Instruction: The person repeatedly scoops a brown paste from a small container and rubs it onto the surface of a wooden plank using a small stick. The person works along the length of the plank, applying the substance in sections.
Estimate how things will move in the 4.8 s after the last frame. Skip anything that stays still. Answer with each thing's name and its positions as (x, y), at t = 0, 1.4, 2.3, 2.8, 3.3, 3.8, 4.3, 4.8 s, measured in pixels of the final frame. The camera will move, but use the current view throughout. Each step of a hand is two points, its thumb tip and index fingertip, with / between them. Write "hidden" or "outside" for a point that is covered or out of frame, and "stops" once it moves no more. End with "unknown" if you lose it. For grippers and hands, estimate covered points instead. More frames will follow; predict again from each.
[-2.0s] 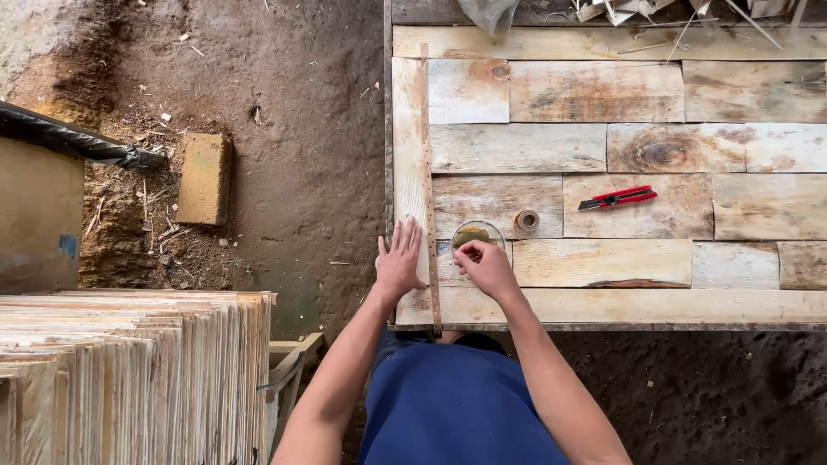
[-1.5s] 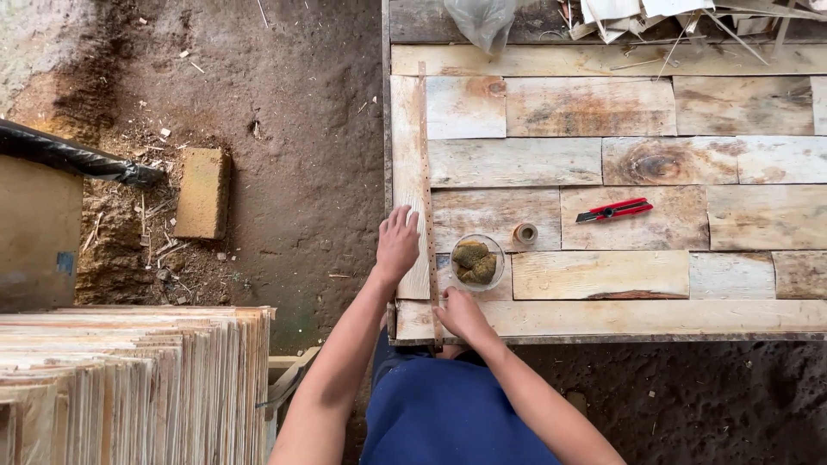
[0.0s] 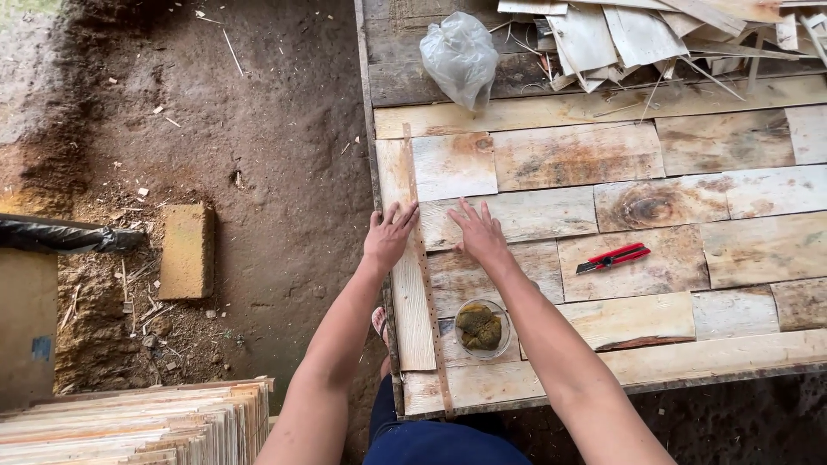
left hand: (398, 237)/(418, 212) (408, 255)/(421, 225) (418, 290)/(430, 263) (426, 309)/(428, 275) (432, 321)/(440, 298) (429, 325)/(439, 301) (415, 312)/(424, 288) (404, 302)/(412, 281)
right hand: (457, 250)/(450, 215) (451, 252)/(447, 215) (452, 251)/(450, 215) (473, 322)/(472, 307) (469, 317)/(475, 322) (471, 324)/(472, 322) (449, 274)/(438, 275) (412, 246)/(423, 237)

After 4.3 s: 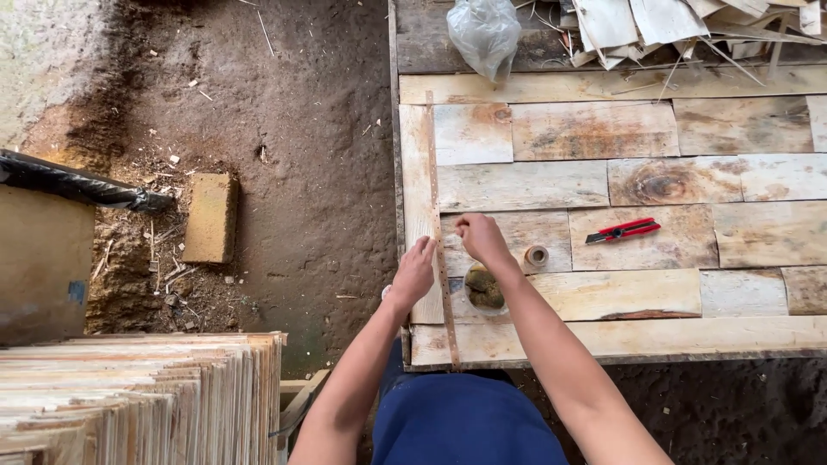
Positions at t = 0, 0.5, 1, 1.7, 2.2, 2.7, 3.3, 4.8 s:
small thin stick: (456, 232) hidden hidden hidden hidden hidden hidden (485, 276)
left hand: (427, 267)/(436, 245) (416, 256)/(425, 237) (417, 234)/(425, 215) (418, 224)/(435, 198) (419, 227)/(435, 203) (422, 229)/(435, 210) (423, 241)/(435, 209) (439, 329)/(432, 278)
right hand: (462, 230)/(451, 231) (427, 205)/(439, 197) (434, 209)/(440, 210) (436, 216)/(436, 222) (434, 223)/(434, 229) (436, 230)/(434, 235) (437, 233)/(435, 235) (487, 281)/(485, 276)

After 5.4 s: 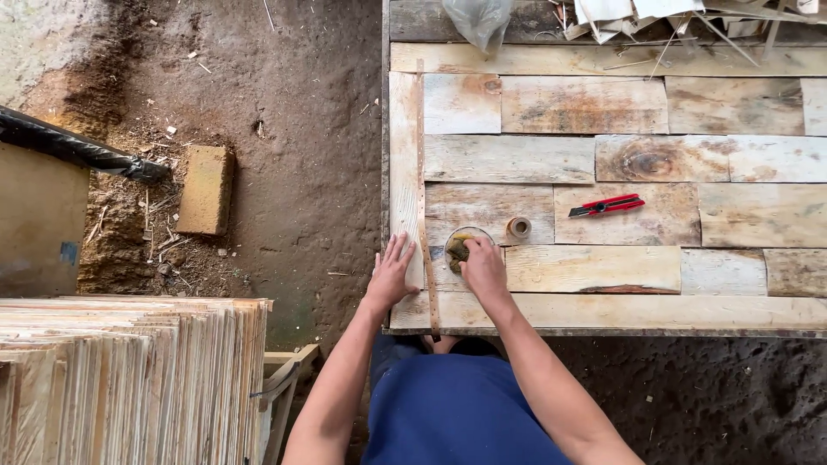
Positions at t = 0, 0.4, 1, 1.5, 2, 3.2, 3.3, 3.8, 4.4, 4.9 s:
small thin stick: (463, 242) (461, 241) (538, 202) (603, 169) (602, 171) (498, 230) (488, 236) hidden hidden hidden
left hand: (418, 294)/(414, 244) (418, 294)/(412, 248) (430, 208)/(432, 189) (470, 187)/(470, 163) (468, 182)/(469, 161) (423, 220)/(414, 203) (421, 230)/(410, 217) (424, 269)/(432, 266) (438, 312)/(439, 309) (439, 316)/(438, 313)
right hand: (461, 266)/(464, 246) (464, 262)/(465, 246) (558, 203)/(557, 202) (595, 174)/(593, 173) (593, 173)/(592, 172) (507, 219)/(494, 218) (487, 239)/(479, 233) (463, 278)/(462, 244) (467, 255)/(466, 256) (462, 274)/(463, 244)

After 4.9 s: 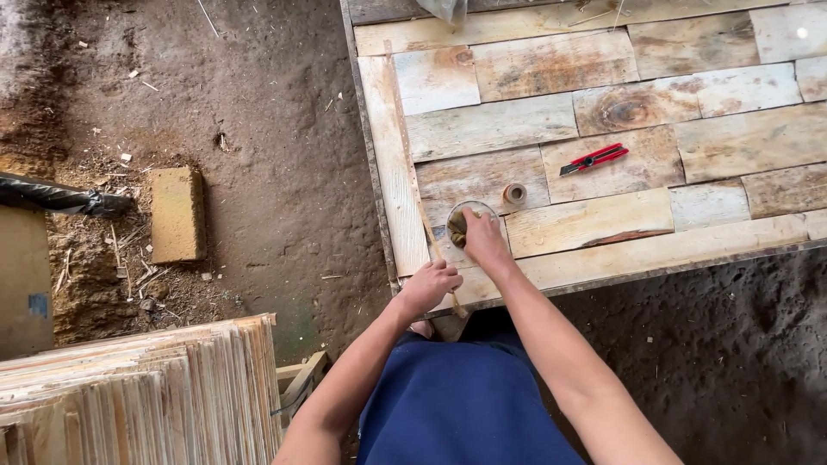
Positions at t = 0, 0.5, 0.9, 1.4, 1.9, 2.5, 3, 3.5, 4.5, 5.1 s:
small clear plastic container with brown contents: (472, 225) (485, 202) (486, 188) (476, 196) stops
left hand: (454, 291)/(452, 289) (447, 293)/(444, 294) (451, 297)/(450, 297) (451, 296)/(451, 298) (450, 299)/(449, 294) (394, 208)/(396, 197) (391, 189)/(395, 166) (388, 182)/(399, 151) (389, 176)/(405, 151) (388, 188)/(398, 149)
right hand: (470, 246)/(465, 216) (466, 223)/(475, 189) (473, 207)/(480, 176) (482, 206)/(479, 207) (473, 211)/(476, 204) (414, 162)/(418, 162) (401, 160)/(413, 158) (406, 163)/(413, 161) stops

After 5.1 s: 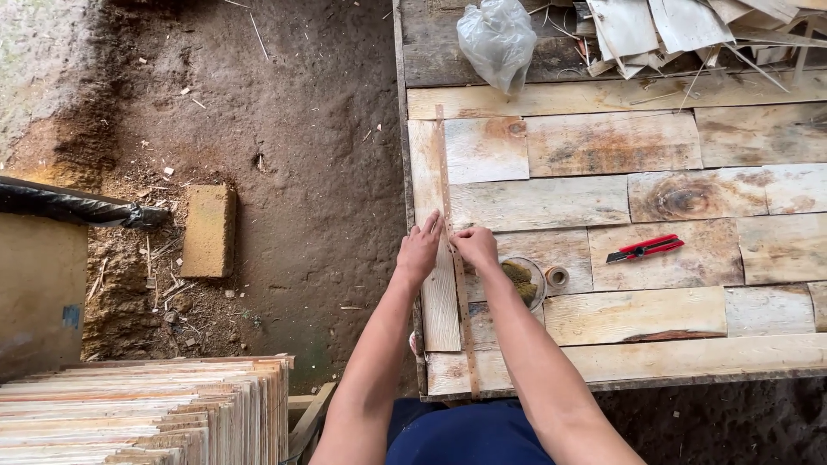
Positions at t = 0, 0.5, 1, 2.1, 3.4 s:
left hand: (426, 259)/(441, 220) (428, 265)/(444, 226) (433, 266)/(446, 229) (431, 263)/(444, 216) (433, 252)/(453, 232)
right hand: (453, 241)/(451, 238) (454, 241)/(455, 245) (443, 212)/(450, 212) (448, 233)/(450, 231) (446, 284)/(462, 268)

